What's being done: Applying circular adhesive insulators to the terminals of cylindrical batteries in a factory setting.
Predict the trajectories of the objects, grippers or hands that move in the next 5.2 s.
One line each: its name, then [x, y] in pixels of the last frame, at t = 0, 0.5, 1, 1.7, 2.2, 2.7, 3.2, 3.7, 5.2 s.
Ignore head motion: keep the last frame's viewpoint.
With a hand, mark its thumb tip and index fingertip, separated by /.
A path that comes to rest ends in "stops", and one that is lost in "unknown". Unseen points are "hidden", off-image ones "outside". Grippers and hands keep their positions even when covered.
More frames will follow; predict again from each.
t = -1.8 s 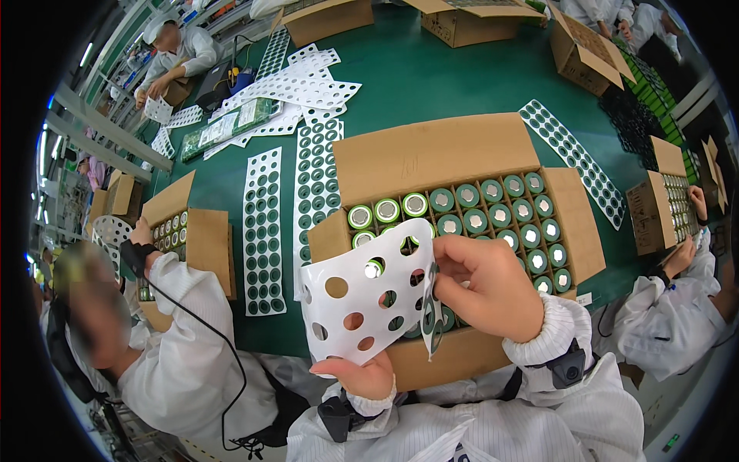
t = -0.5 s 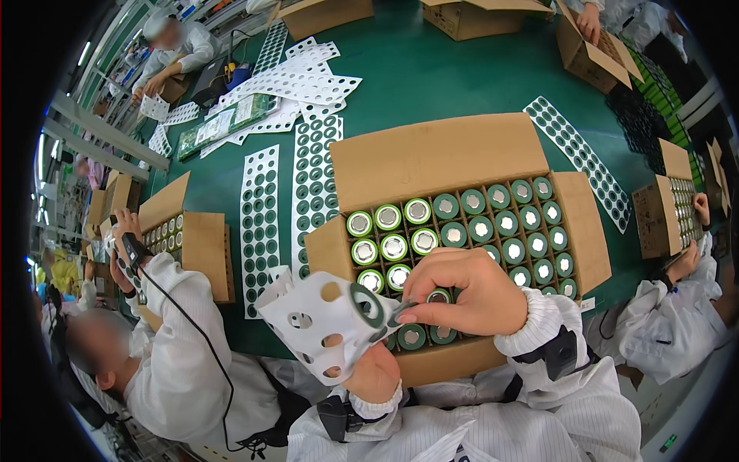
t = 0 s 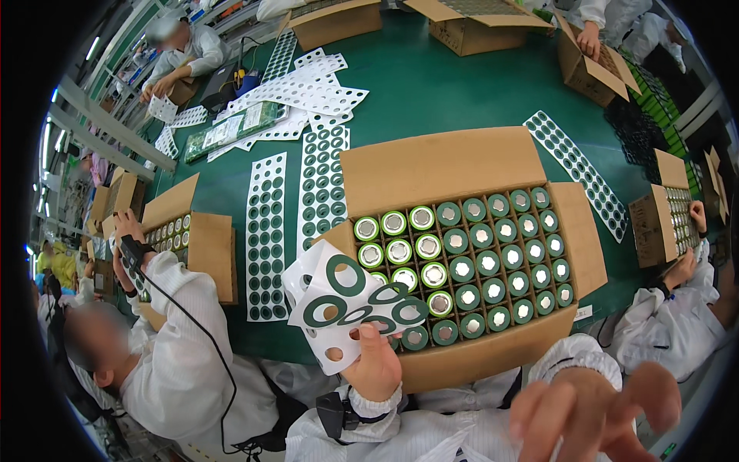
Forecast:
white perforated sticker backing sheet: [341, 303] [345, 300] [346, 302] [351, 306] [359, 306] [347, 310] stops
green insulator ring: [409, 312] [421, 308] [422, 309] [425, 313] [427, 315] [444, 299] stops
green insulator ring: [388, 293] [402, 288] [405, 291] [412, 294] [408, 298] [405, 302] stops
green insulator ring: [345, 275] [363, 268] [368, 270] [375, 275] [399, 277] [365, 283] stops
left hand: [363, 329]/[333, 310] [377, 325]/[352, 303] [378, 324]/[355, 306] [382, 329]/[358, 310] [392, 330]/[362, 307] [379, 333]/[344, 317] [375, 336]/[335, 323] [372, 332]/[345, 322] [371, 333]/[341, 323]

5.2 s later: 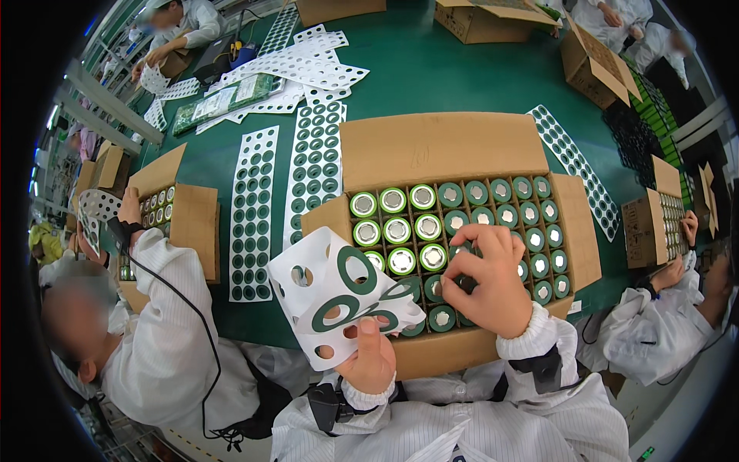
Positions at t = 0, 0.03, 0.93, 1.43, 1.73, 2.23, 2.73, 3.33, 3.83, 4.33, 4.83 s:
white perforated sticker backing sheet: [335, 296] [335, 295] [336, 295] [345, 292] [345, 292] [350, 302] [348, 294] [335, 303] [346, 294] [346, 258] [359, 235]
green insulator ring: [397, 290] [397, 290] [398, 288] [405, 292] [409, 286] [436, 320] hidden hidden hidden hidden hidden
green insulator ring: [356, 270] [356, 270] [359, 266] [372, 267] [384, 258] hidden hidden [352, 281] [370, 270] [385, 232] hidden
left hand: [361, 321]/[329, 309] [361, 322]/[330, 310] [360, 319]/[333, 304] [376, 317]/[340, 295] [375, 315]/[345, 295] [380, 323]/[345, 300] [386, 322]/[340, 297] [327, 328]/[317, 306] [347, 317]/[322, 291] [359, 284]/[346, 257] [375, 249]/[373, 235]
right hand: [453, 284]/[460, 282] [453, 283]/[460, 282] [449, 334]/[446, 300] [437, 278]/[441, 269] [441, 282]/[446, 273] [473, 318]/[454, 325] [488, 291]/[497, 284] [465, 321]/[461, 271] [453, 325]/[440, 276] [448, 315]/[439, 266] [443, 312]/[432, 267]

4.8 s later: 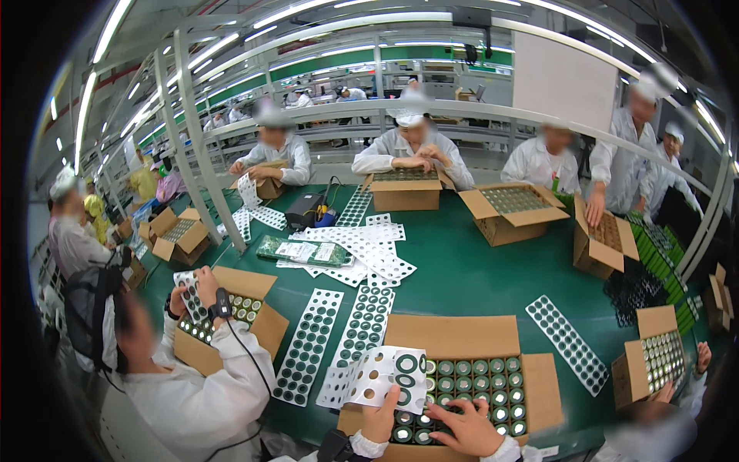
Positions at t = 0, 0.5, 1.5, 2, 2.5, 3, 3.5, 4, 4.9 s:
white perforated sticker backing sheet: [387, 378] [381, 371] [362, 366] [382, 381] [392, 399] [366, 391] [367, 388] stops
green insulator ring: hidden hidden hidden [398, 364] [394, 374] [389, 384] [382, 376] [374, 373] [376, 375]
left hand: [394, 387]/[395, 379] [389, 380]/[386, 371] [369, 372]/[365, 363] [389, 390]/[384, 379] [400, 421]/[394, 408] [357, 402]/[355, 385] [352, 396]/[358, 385] stops
right hand: [431, 437]/[429, 407] [440, 433]/[438, 403] [432, 435]/[436, 398] [446, 451]/[444, 418] [450, 455]/[446, 424] [445, 431]/[444, 402] [433, 390]/[437, 391] [430, 398]/[435, 400] [431, 399]/[438, 400]

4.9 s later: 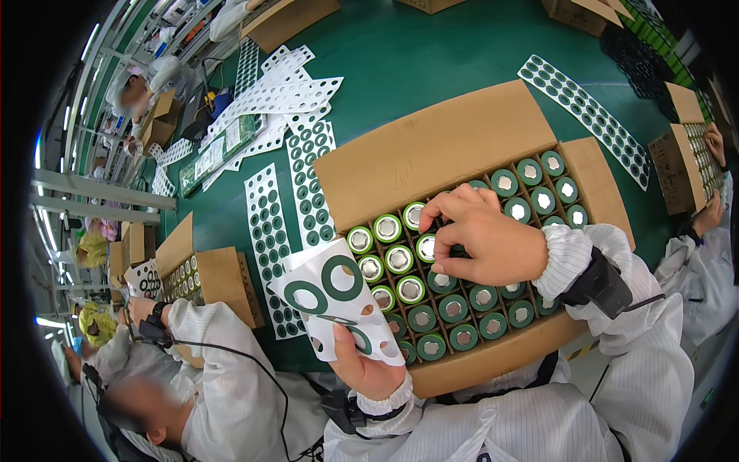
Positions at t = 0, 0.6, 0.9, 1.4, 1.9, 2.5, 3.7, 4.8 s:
green insulator ring: [342, 277] [342, 280] [345, 282] [343, 283] [344, 282] [346, 274] [356, 264] [347, 269]
right hand: [443, 270]/[454, 267] [445, 270]/[455, 265] [447, 267]/[457, 265] [445, 271]/[452, 264] [450, 274]/[441, 266] [451, 278]/[446, 271] [451, 273]/[453, 267] [462, 288]/[445, 289]

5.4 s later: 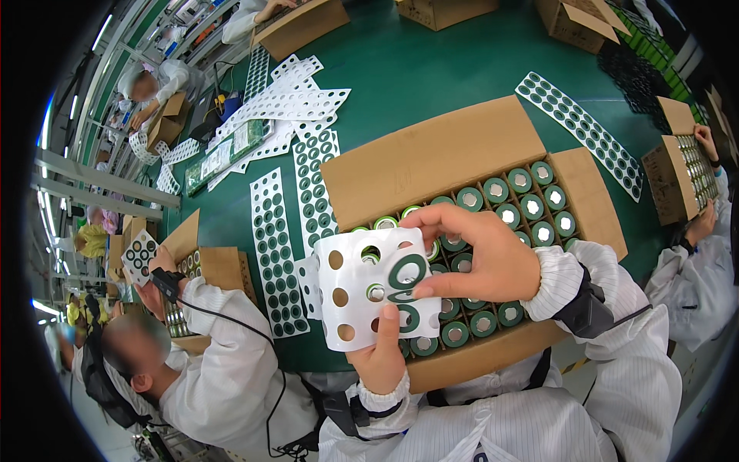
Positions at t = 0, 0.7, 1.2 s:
green insulator ring: [377, 259] [423, 248] [424, 248]
left hand: [386, 310]/[355, 282] [403, 311]/[355, 282] [386, 311]/[342, 286]
right hand: [420, 283]/[414, 230] [433, 236]/[429, 222] [440, 241]/[444, 232]

